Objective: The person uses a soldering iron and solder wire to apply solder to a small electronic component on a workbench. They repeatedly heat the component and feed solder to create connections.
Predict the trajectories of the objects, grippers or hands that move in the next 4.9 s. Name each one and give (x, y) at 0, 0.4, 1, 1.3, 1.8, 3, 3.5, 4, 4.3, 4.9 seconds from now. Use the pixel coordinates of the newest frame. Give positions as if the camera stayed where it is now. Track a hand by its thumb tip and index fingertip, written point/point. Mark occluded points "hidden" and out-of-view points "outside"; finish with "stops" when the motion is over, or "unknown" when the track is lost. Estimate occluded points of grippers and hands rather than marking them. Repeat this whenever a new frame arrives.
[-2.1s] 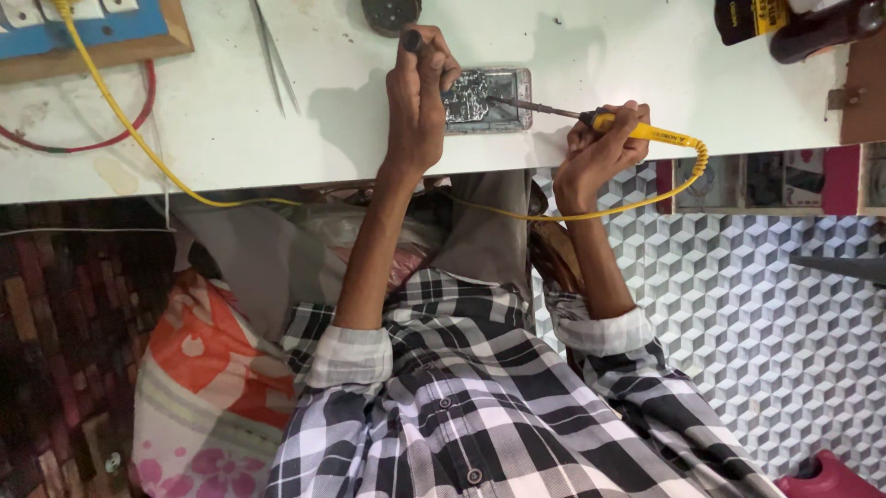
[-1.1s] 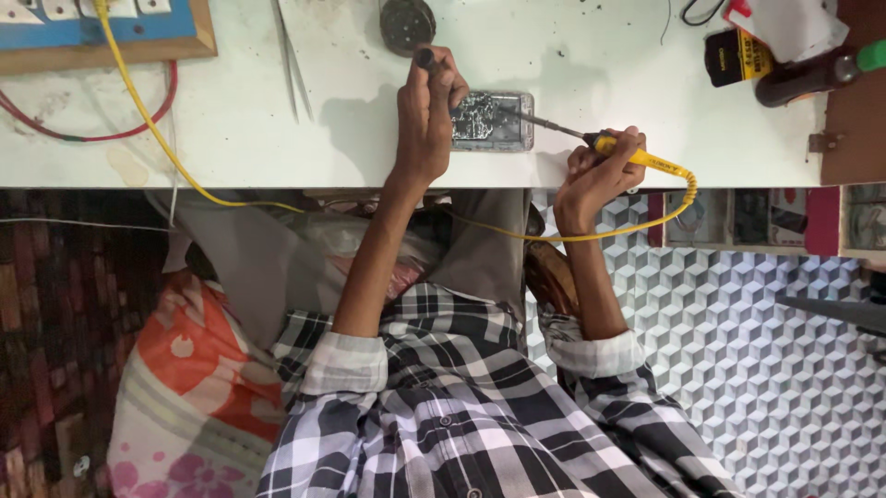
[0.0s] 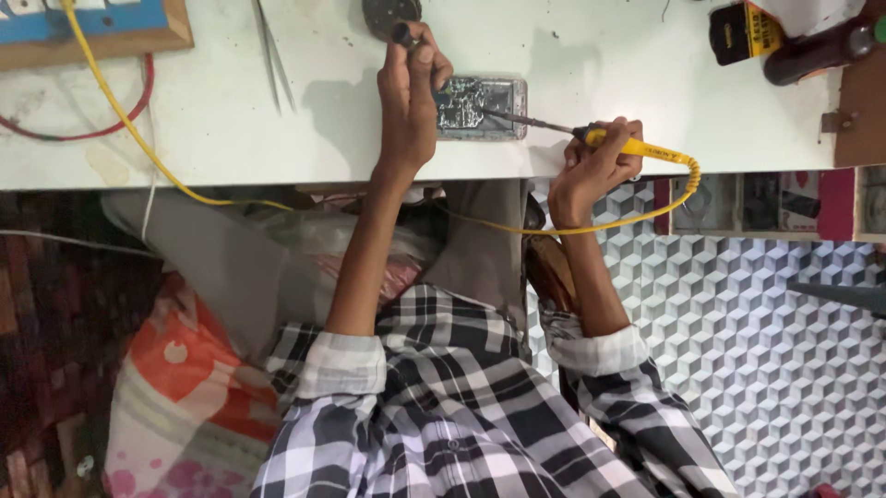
yellow soldering iron: (595, 137) (600, 133) (586, 128) (587, 126) (585, 123) (601, 132) (601, 126) (612, 123) stops
right hand: (627, 117)/(609, 137) (629, 116)/(609, 134) (618, 110)/(595, 126) (616, 110)/(591, 126) (617, 105)/(594, 123) (638, 111)/(612, 126) (633, 109)/(608, 125) (648, 108)/(620, 118) stops

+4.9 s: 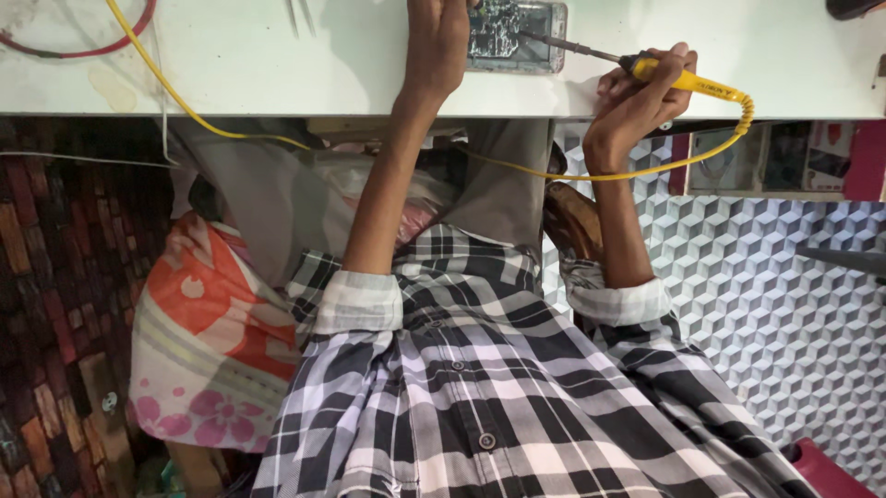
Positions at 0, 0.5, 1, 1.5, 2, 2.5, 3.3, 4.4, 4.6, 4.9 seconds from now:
yellow soldering iron: (645, 68) (637, 66) (645, 61) (641, 64) (644, 69) (640, 62) (637, 59) (634, 79) (645, 54) (619, 87)
left hand: outside/(459, 10) outside/(460, 10) outside/(451, 12) outside/(466, 10) outside/(462, 8) outside/(461, 0) outside outside outside outside
right hand: (683, 54)/(652, 66) (676, 47)/(644, 67) (680, 45)/(649, 60) (674, 44)/(649, 67) (680, 51)/(650, 67) (676, 43)/(646, 64) (671, 38)/(647, 65) (673, 49)/(656, 66) (670, 49)/(642, 72) (651, 63)/(625, 82)

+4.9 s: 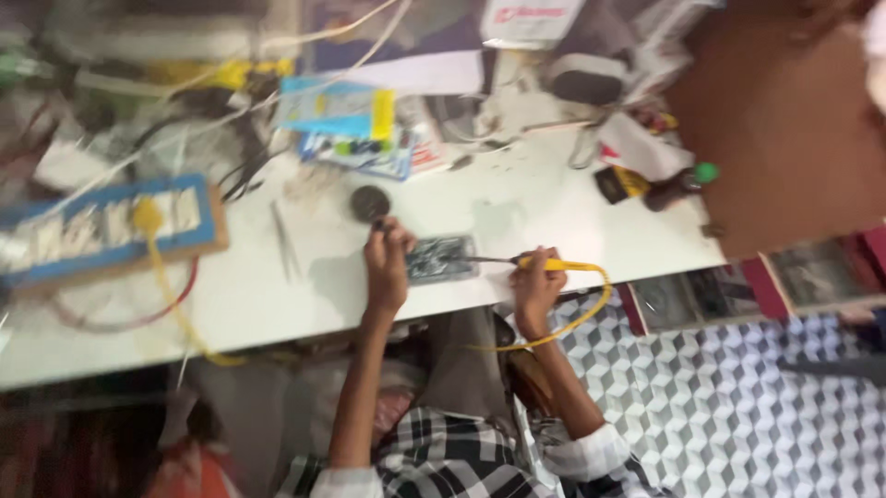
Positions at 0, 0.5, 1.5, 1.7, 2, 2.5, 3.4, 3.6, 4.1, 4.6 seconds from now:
yellow soldering iron: (527, 263) (545, 246) (547, 238) (541, 243) (541, 245) (536, 258) (558, 236) (558, 236) (554, 225) (558, 216)
black and green screwdriver: (386, 232) (491, 213) (380, 221) (396, 215) (396, 213) (400, 214) (344, 270) (402, 242) (323, 362) (436, 212)
left hand: (394, 223)/(403, 226) (488, 173)/(489, 160) (379, 220)/(395, 220) (390, 210)/(405, 212) (396, 208)/(411, 208) (400, 214)/(412, 212) (326, 247)/(315, 239) (358, 225)/(358, 225) (325, 375)/(326, 364) (443, 211)/(452, 204)
right hand: (541, 245)/(530, 259) (567, 233)/(551, 243) (559, 239)/(546, 238) (562, 239)/(544, 241) (563, 239)/(541, 244) (554, 248)/(538, 260) (571, 236)/(561, 227) (560, 238)/(559, 229) (548, 231)/(556, 218) (560, 220)/(559, 207)

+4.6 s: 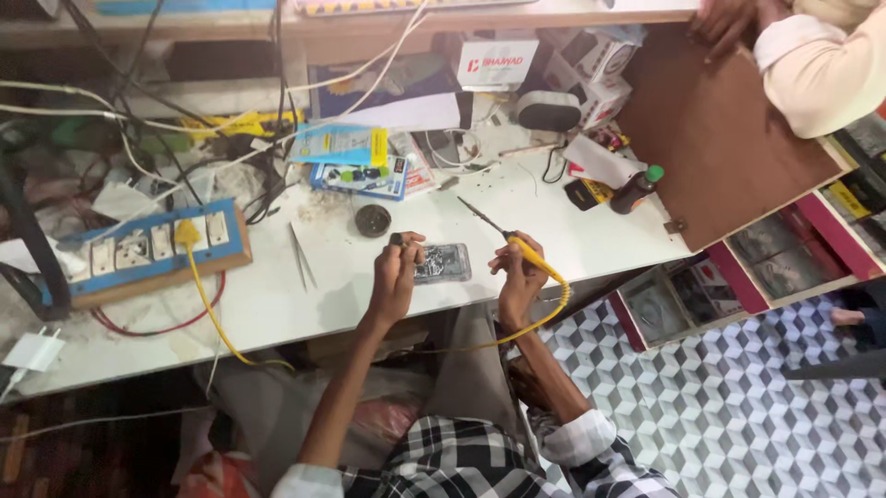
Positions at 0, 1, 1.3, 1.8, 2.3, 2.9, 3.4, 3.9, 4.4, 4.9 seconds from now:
yellow soldering iron: (516, 242) (505, 262) (501, 257) (501, 274) (503, 288) (507, 282) (527, 272) (493, 286) (489, 282) (504, 278)
black and green screwdriver: (406, 246) (366, 248) (371, 233) (366, 255) (376, 263) (377, 262) (369, 272) (330, 294) (355, 275) (372, 265)
left hand: (410, 244)/(419, 239) (369, 243)/(379, 240) (374, 248)/(385, 243) (372, 254)/(382, 251) (382, 261)/(392, 262) (383, 264)/(393, 258) (362, 272)/(370, 261) (319, 292)/(327, 285) (352, 271)/(362, 260) (371, 263)/(381, 251)
right hand: (517, 245)/(517, 234) (523, 253)/(507, 261) (519, 257)/(509, 264) (518, 268)/(505, 275) (517, 275)/(508, 285) (523, 272)/(511, 282) (540, 261)/(531, 275) (503, 269)/(498, 285) (501, 265)/(497, 281) (522, 267)/(507, 279)

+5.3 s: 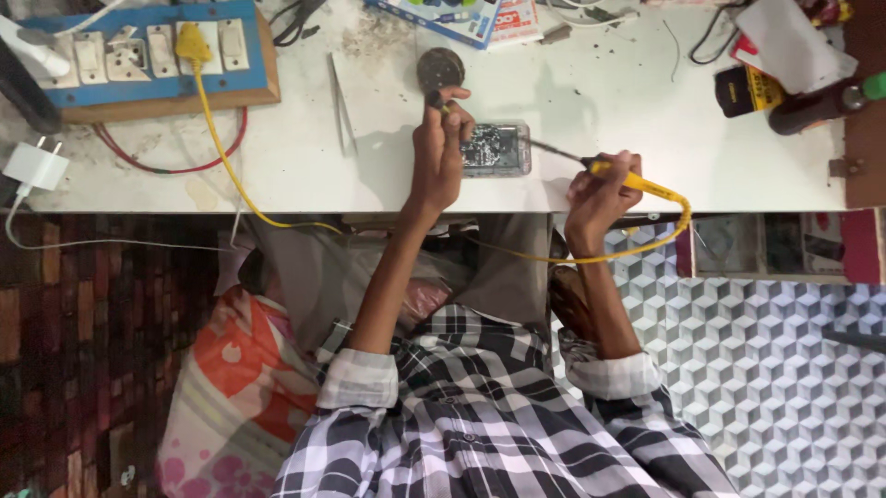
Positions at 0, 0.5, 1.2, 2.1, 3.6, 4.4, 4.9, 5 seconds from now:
yellow soldering iron: (601, 169) (604, 162) (605, 168) (613, 166) (621, 162) (601, 177) (594, 174) (594, 173)
black and green screwdriver: (446, 111) (440, 94) (452, 96) (452, 89) (441, 107) (437, 115) stops
left hand: (453, 107)/(465, 93) (454, 99)/(458, 88) (463, 88)/(471, 82) (461, 93)/(468, 88) (449, 107)/(460, 97) (446, 120)/(458, 99) stops
right hand: (629, 155)/(607, 165) (627, 150)/(601, 158) (630, 160)/(604, 161) (639, 152)/(616, 163) (648, 170)/(620, 153) (624, 175)/(604, 173) (619, 163)/(605, 173) (619, 160)/(605, 174)

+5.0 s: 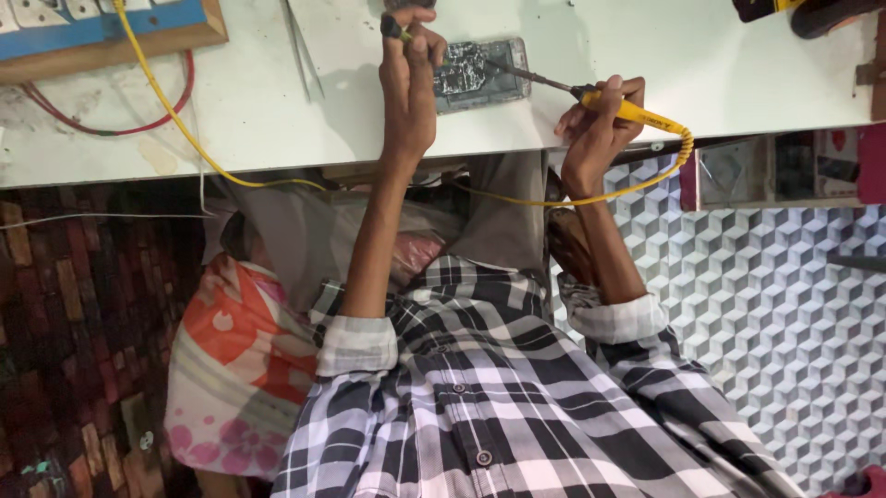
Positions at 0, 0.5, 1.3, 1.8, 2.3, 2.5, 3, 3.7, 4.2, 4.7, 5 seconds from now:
left hand: (416, 40)/(430, 20) (422, 42)/(437, 29) (428, 50)/(437, 59) (429, 50)/(437, 63) (430, 55)/(440, 64) (425, 59)/(430, 57) (418, 49)/(428, 61) (419, 43)/(429, 59) (417, 45)/(428, 61) (421, 48)/(431, 59) (419, 47)/(424, 48)
right hand: (620, 79)/(604, 98) (607, 79)/(596, 97) (613, 75)/(598, 94) (609, 71)/(602, 91) (607, 74)/(603, 97) (609, 73)/(606, 96) (616, 72)/(613, 96) (619, 67)/(607, 92) (611, 68)/(602, 88) (606, 64)/(601, 84) (615, 62)/(607, 84)

